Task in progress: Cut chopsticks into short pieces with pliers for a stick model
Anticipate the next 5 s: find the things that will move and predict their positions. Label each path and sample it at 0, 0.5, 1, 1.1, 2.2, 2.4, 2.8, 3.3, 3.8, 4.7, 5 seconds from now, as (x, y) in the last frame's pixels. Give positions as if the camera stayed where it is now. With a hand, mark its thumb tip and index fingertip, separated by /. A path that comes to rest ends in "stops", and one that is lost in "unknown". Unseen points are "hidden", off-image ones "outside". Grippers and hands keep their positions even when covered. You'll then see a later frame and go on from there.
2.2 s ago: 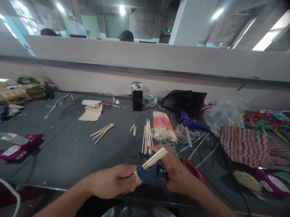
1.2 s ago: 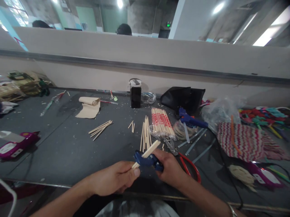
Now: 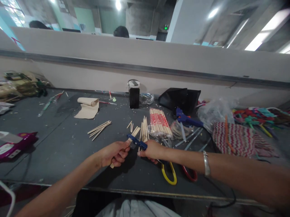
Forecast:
blue cutting pliers: (138, 143) (139, 142) (140, 145) (140, 144) (141, 144) (141, 145) (141, 144) (141, 144) (142, 142) (145, 142) (145, 142)
bundle of wooden chopsticks: (127, 144) (128, 144) (129, 146) (130, 145) (130, 145) (130, 146) (131, 144) (131, 143) (133, 141) (132, 138) (134, 139)
left hand: (131, 140)/(126, 150) (133, 141)/(127, 150) (135, 142)/(128, 153) (135, 142)/(129, 152) (136, 143)/(130, 152) (137, 143)/(130, 153) (133, 146)/(130, 152) (133, 145)/(131, 152) (131, 144)/(131, 146) (130, 143)/(128, 145) (132, 143)/(130, 145)
right hand: (139, 155)/(145, 155) (140, 152)/(146, 154) (141, 155)/(148, 156) (141, 155)/(148, 156) (145, 158)/(148, 156) (145, 158)/(148, 157) (143, 158)/(147, 157) (142, 156)/(148, 156) (145, 156)/(148, 155) (143, 155)/(145, 154) (143, 150)/(146, 155)

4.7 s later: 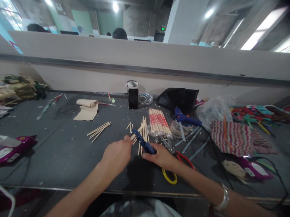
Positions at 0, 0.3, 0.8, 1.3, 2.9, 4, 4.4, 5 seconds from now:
blue cutting pliers: (144, 143) (145, 142) (143, 139) (142, 138) (161, 146) (126, 132) (148, 134) (160, 141)
bundle of wooden chopsticks: (131, 139) (134, 139) (132, 136) (130, 133) (121, 138) (121, 142) (103, 126) (104, 124)
left hand: (129, 144)/(127, 146) (132, 144)/(129, 146) (130, 138)/(129, 140) (129, 138)/(129, 140) (126, 140)/(125, 145) (126, 147)/(130, 144) (104, 130)/(103, 132) (103, 127)/(101, 122)
right hand: (143, 155)/(145, 154) (142, 151)/(146, 155) (146, 151)/(150, 153) (145, 152)/(148, 151) (148, 157)/(150, 157) (120, 144)/(121, 143) (133, 141)/(134, 139) (148, 147)/(147, 144)

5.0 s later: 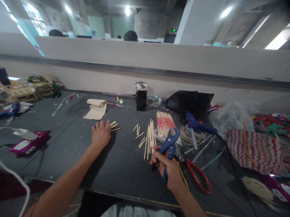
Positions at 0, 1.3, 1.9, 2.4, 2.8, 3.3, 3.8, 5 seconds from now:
blue cutting pliers: (169, 146) (169, 146) (171, 147) (169, 138) (154, 130) (147, 128) (160, 125) (148, 134)
bundle of wooden chopsticks: (112, 125) (104, 122) (98, 129) stops
bundle of wooden chopsticks: (150, 138) (150, 138) (150, 138) (154, 138) (151, 135) (147, 138) (143, 129) (119, 121)
few loose wooden chopsticks: hidden hidden hidden hidden hidden hidden (152, 133) (136, 120)
left hand: (110, 127)/(109, 122) (103, 125)/(105, 121) (149, 142)/(146, 143) (148, 142)/(143, 142) (147, 143)/(143, 142) (144, 147)/(143, 146) (140, 135)/(139, 136) (126, 122)/(129, 124)
right hand: (156, 152)/(154, 149) (157, 152)/(155, 149) (159, 151)/(158, 149) (160, 147)/(161, 147) (156, 140)/(159, 137) (155, 139)/(153, 135) (153, 134)/(152, 132) (150, 141)/(155, 131)

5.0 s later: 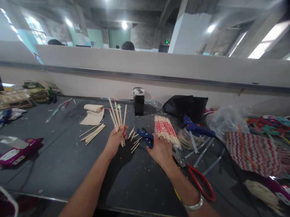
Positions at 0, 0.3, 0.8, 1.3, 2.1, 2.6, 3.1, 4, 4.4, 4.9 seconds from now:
blue cutting pliers: (147, 138) (145, 147) (160, 149) stops
bundle of wooden chopsticks: (118, 122) (125, 128) (130, 132) (121, 125) (125, 138) (124, 139) (123, 140) stops
few loose wooden chopsticks: (135, 124) (131, 121) (138, 125) (153, 144) (150, 139) stops
left hand: (125, 126)/(128, 128) (132, 133)/(135, 133) (136, 137)/(138, 139) (130, 129)/(132, 135) (137, 146)/(131, 155) (137, 151)/(131, 155) (133, 150)/(130, 153) (127, 150)/(128, 157) (128, 151)/(128, 158) (130, 150)/(132, 153)
right hand: (149, 146)/(154, 135) (142, 141)/(148, 133) (135, 125)/(135, 127) (149, 129)/(150, 129) (127, 139)/(124, 139) (123, 148)/(122, 146) (121, 147)/(120, 149) stops

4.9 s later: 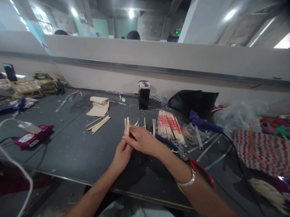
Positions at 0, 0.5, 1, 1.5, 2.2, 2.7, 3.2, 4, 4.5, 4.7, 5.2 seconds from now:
blue cutting pliers: (164, 141) (164, 141) (164, 141) (164, 141) (164, 141) (164, 141) (164, 141) (164, 141) (146, 139) (145, 138) (167, 144)
bundle of wooden chopsticks: (127, 131) (128, 131) (129, 130) (128, 130) (129, 131) (128, 130) (120, 126) (117, 128) (113, 128) (107, 122) (113, 124)
few loose wooden chopsticks: (154, 129) (154, 129) (154, 129) (154, 129) (154, 129) (154, 129) (154, 129) (155, 133) (148, 130) stops
left hand: (133, 141)/(135, 144) (133, 139)/(135, 138) (133, 141)/(133, 147) (133, 141)/(136, 140) (132, 140)/(136, 136) (131, 141)/(134, 136) (129, 133)/(126, 140) (126, 127)/(120, 135) (121, 125)/(115, 134) (118, 124)/(113, 132) (122, 128)/(119, 136)
right hand: (124, 138)/(124, 138) (124, 138)/(124, 137) (125, 137)/(126, 137) (124, 137)/(125, 137) (124, 138)/(124, 137) (124, 138)/(124, 138) (151, 140)/(160, 130) (161, 146)/(166, 127) (154, 147)/(154, 139) (158, 145)/(155, 144) (167, 151)/(162, 152)

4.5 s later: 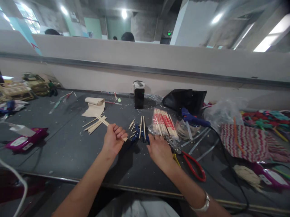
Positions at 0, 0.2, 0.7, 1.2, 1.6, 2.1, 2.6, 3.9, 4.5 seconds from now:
blue cutting pliers: (142, 135) (142, 134) (161, 137) (138, 160) (138, 161) (157, 148) (149, 147) (153, 157) (155, 148)
bundle of wooden chopsticks: (111, 127) (105, 121) (110, 123) (115, 124) (111, 123) (124, 124) (135, 128) (147, 147) (144, 142)
left hand: (119, 124)/(113, 132) (115, 123)/(111, 131) (119, 126)/(117, 134) (120, 127)/(118, 136) (117, 126)/(117, 136) (124, 128)/(122, 135) (125, 133)/(123, 136) (141, 152)/(126, 168) (147, 142)/(132, 157)
right hand: (151, 143)/(150, 136) (154, 142)/(151, 141) (162, 145)/(157, 147) (148, 159)/(148, 148) (142, 177)/(146, 148) (157, 160)/(153, 146) (148, 161)/(147, 158) (160, 168)/(151, 143) (157, 157)/(149, 143)

